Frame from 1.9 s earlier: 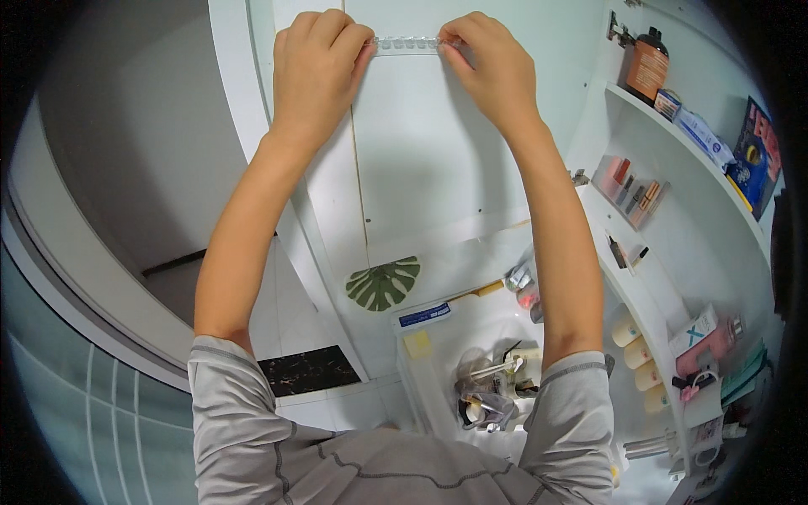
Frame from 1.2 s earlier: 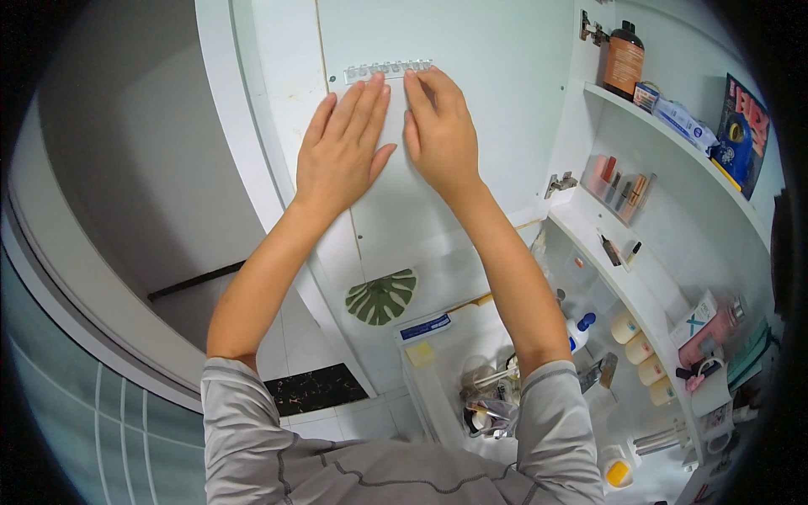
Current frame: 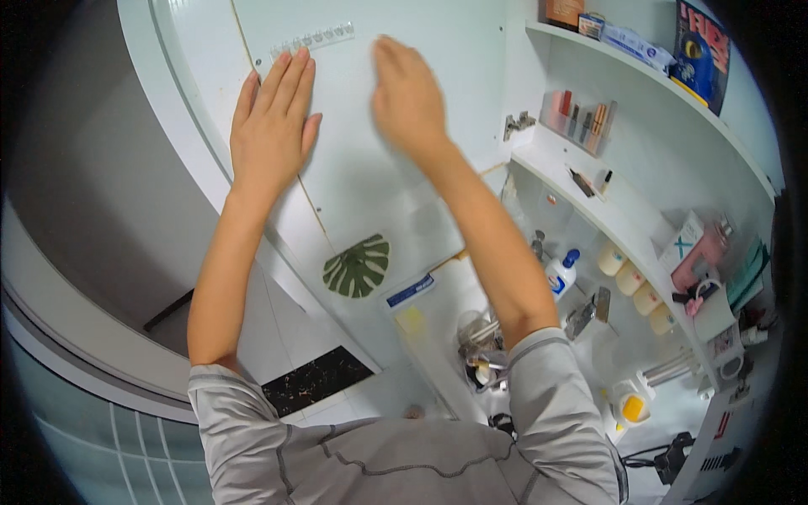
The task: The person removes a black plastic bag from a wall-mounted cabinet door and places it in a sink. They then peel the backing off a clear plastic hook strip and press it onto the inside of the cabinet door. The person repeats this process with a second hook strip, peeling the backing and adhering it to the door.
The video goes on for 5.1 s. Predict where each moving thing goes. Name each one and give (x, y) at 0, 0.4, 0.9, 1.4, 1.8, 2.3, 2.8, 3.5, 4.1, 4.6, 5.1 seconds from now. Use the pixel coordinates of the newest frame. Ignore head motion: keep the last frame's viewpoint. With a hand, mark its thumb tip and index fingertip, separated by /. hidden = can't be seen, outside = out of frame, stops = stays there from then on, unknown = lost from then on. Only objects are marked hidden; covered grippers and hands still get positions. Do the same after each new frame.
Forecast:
clear plastic hook strip: hidden hidden hidden hidden hidden hidden (561, 382) (482, 357) (448, 374) (455, 373) (461, 374)
left hand: (311, 111)/(310, 63) (348, 29)/(360, 12) unknown
right hand: (386, 82)/(381, 52) (525, 147)/(521, 118) (692, 345)/(700, 321) (537, 389)/(534, 382) (523, 401)/(528, 394) (543, 389)/(544, 388) (568, 382)/(571, 382) (542, 396)/(541, 389) (524, 405)/(523, 393) (526, 407)/(528, 391) (533, 408)/(534, 396)

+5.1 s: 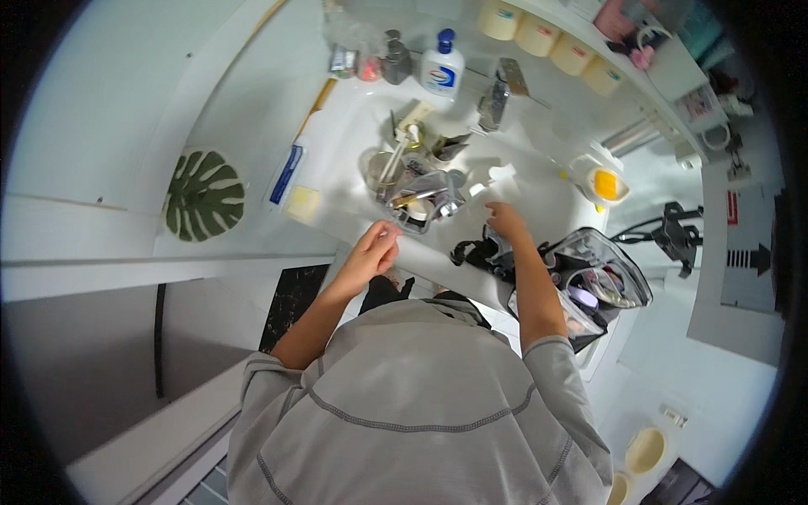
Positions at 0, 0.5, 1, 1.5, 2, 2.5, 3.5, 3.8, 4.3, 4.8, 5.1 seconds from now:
clear plastic hook strip: (384, 232) (308, 257) (277, 255) (319, 198) (364, 176) (336, 202) (292, 197) (326, 193) (362, 169) (357, 164) (359, 171)
yellow adhesive backing sheet: (302, 203) (302, 203) (306, 197) (340, 205) (388, 214) (367, 221) (309, 214) (297, 213) stops
white adhesive tab: hidden hidden hidden hidden hidden hidden (387, 207) (364, 192) (362, 191) (367, 191) (353, 191)
left hand: (394, 234)/(401, 240) (305, 259)/(312, 247) (276, 249)/(291, 241) (339, 205)/(345, 182) (380, 216)/(398, 165) (357, 226)/(360, 190) (280, 186)/(298, 178) (318, 180)/(340, 179) (362, 194)/(396, 179) (358, 190)/(396, 171) (363, 195)/(401, 172)
right hand: (493, 219)/(487, 205) (328, 194)/(334, 185) (323, 192)/(328, 190) (364, 187)/(369, 178) (413, 221)/(425, 199) (395, 212)/(397, 206) (395, 208)/(398, 210) (379, 199)/(374, 187) (401, 238)/(377, 209) (412, 251)/(376, 216) (396, 225)/(371, 218)

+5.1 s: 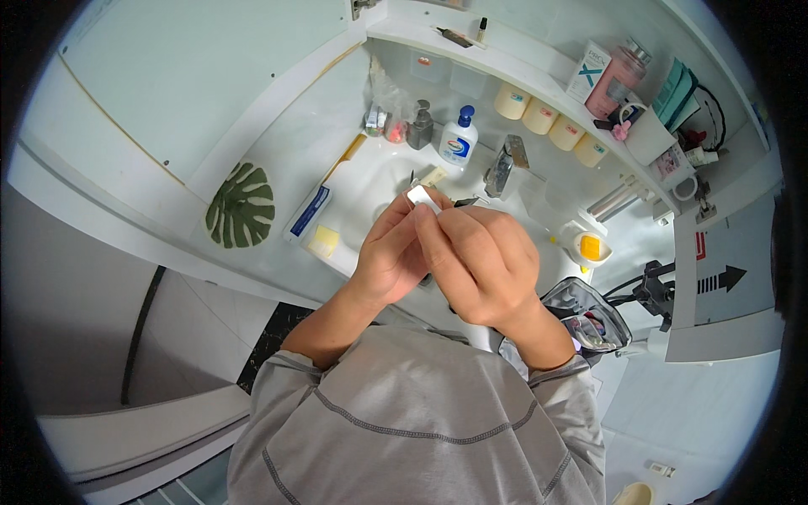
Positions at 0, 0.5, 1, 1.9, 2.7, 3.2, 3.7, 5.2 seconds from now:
clear plastic hook strip: (414, 193) (408, 197) (414, 245) (432, 244) (422, 216) (414, 208) (360, 232) (313, 239)
white adhesive tab: (420, 197) (412, 203) (407, 195) (435, 227) (421, 205) (414, 197) (362, 215) (313, 227)
left hand: (415, 210)/(442, 199) (409, 213)/(435, 200) (409, 211)/(432, 196) (416, 201)/(448, 205) (422, 206)/(435, 202) (420, 202)/(427, 197) (353, 224)/(372, 216) (304, 234)/(321, 232)
right hand: (441, 227)/(433, 212) (433, 230)/(425, 215) (416, 244)/(408, 209) (437, 209)/(449, 206) (431, 197)/(425, 193) (418, 184)/(422, 187) (356, 204)/(367, 207) (335, 245)/(337, 244)

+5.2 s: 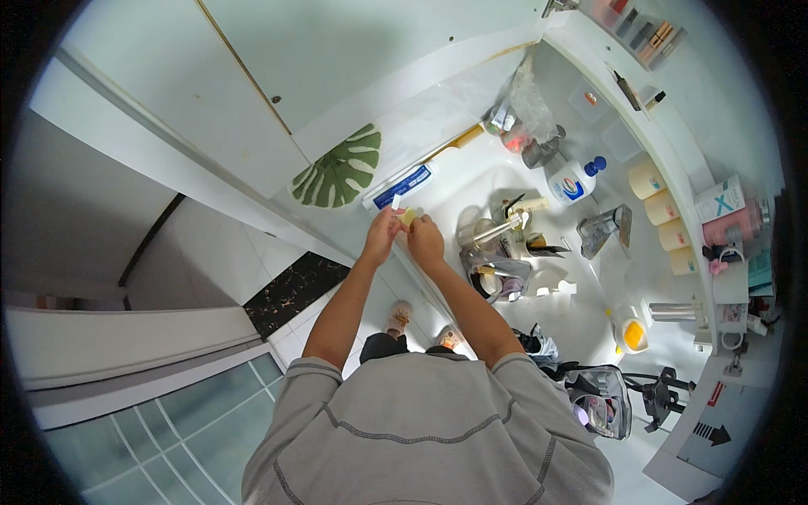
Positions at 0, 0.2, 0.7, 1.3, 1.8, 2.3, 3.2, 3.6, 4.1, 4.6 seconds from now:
clear plastic hook strip: (393, 215) (390, 213) (400, 197) (547, 260) (636, 327) (634, 330) (639, 331) (642, 357) (644, 373) (641, 364)
yellow adhesive backing sheet: (408, 220) (407, 223) (418, 241) stops
white adhesive tab: (396, 202) (394, 201) (396, 174) (521, 224) (620, 316) (612, 326) (620, 317) (619, 358) (616, 379) (610, 372)
white adhesive tab: hidden hidden (448, 229) (578, 292) (645, 341) (641, 343) (649, 385) (650, 403) (653, 386) (653, 376)
left hand: (385, 206)/(403, 210) (384, 206)/(401, 209) (385, 185)/(408, 187) (531, 260)/(550, 235) (628, 357)/(643, 300) (626, 358)/(644, 293) (633, 360)/(646, 292) (633, 388)/(660, 305) (623, 412)/(661, 325) (620, 410)/(655, 318)
right hand: (412, 229)/(413, 228) (412, 236)/(414, 234) (457, 231)/(460, 228) (583, 294)/(597, 261) (649, 344)/(674, 317) (645, 349)/(674, 321) (610, 376)/(612, 391) (644, 400)/(671, 403) (656, 388)/(688, 378) (657, 379)/(688, 368)

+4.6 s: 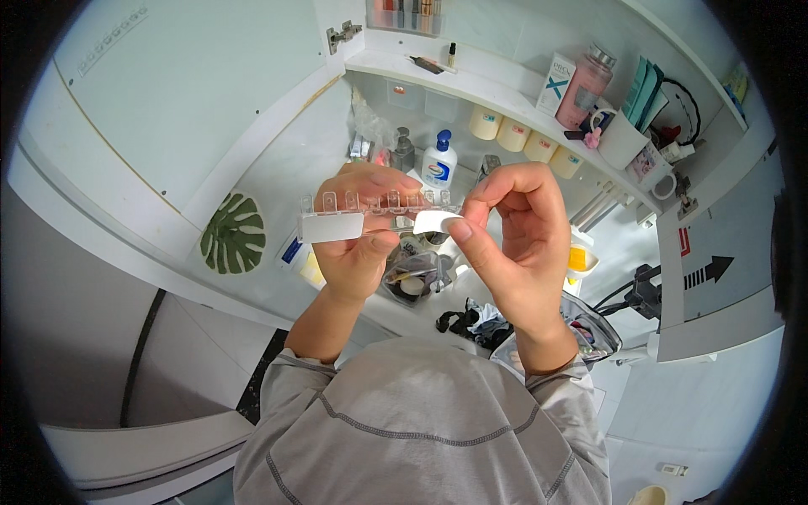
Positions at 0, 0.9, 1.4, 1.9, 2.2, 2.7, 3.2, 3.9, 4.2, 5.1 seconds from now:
clear plastic hook strip: (379, 212) (374, 217) (385, 216) (389, 210) (399, 206) (418, 219) (427, 237) (440, 238) (445, 234) (454, 219)
white adhesive tab: (333, 227) (331, 234) (333, 216) (350, 207) (364, 200) (389, 208) (407, 233) (431, 233) (437, 229) (448, 213)
white adhesive tab: (434, 222) (430, 220) (437, 232) (436, 228) (435, 226) (445, 241) hidden hidden hidden (470, 240)
left hand: (384, 257)/(373, 177) (384, 262)/(364, 184) (384, 258)/(379, 181) (394, 243)/(400, 189) (397, 225)/(406, 188) (417, 231)/(422, 208) (437, 261)/(440, 230) (454, 264)/(452, 231) (455, 259)/(456, 229) (462, 244)/(467, 213)
right hand: (450, 224)/(481, 193) (440, 219)/(474, 196) (439, 232)/(459, 196) (420, 226)/(434, 217) (433, 230)/(434, 220) (441, 253)/(440, 230) (440, 258)/(452, 253) (461, 263)/(472, 263) (464, 260)/(474, 260) (467, 249)/(478, 247)

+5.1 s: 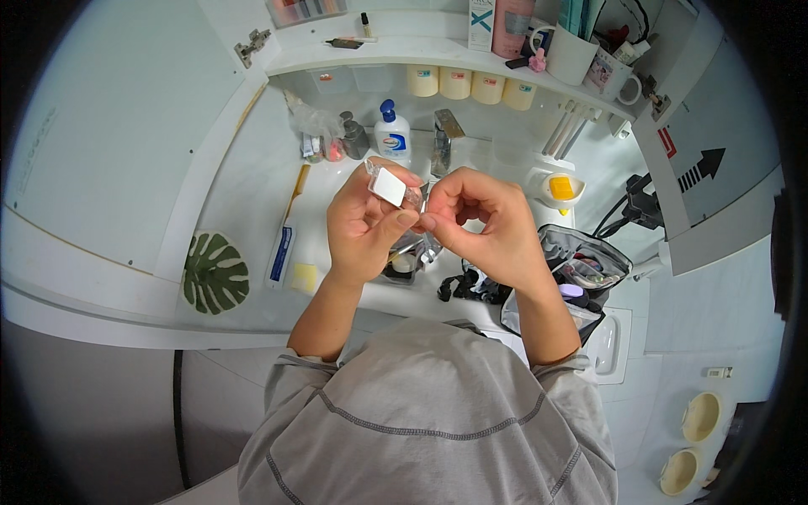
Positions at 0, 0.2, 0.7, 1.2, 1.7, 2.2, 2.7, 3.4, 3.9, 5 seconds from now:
clear plastic hook strip: (399, 191) (404, 189) (402, 184) (408, 185) (403, 189) (387, 191) (394, 220) (427, 240) (438, 238) (432, 243)
white adhesive tab: (389, 187) (394, 185) (393, 178) (402, 183) (386, 183) (362, 184) (386, 195) (432, 211) (447, 210) (441, 213)
left hand: (412, 216)/(411, 180) (416, 209)/(413, 176) (417, 203)/(409, 171) (422, 198)/(408, 170) (411, 204)/(408, 178) (385, 197)/(388, 178) (383, 213)/(404, 198) (420, 239)/(440, 218) (435, 234)/(453, 201) (435, 246)/(444, 199)
right hand: (425, 217)/(437, 211) (429, 214)/(438, 209) (432, 207)/(438, 204) (432, 209)/(439, 201) (439, 208)/(446, 207) (446, 194)/(451, 203) (474, 247)/(475, 246) (427, 228)/(433, 201) (456, 211)/(463, 200) (443, 233)/(451, 225)

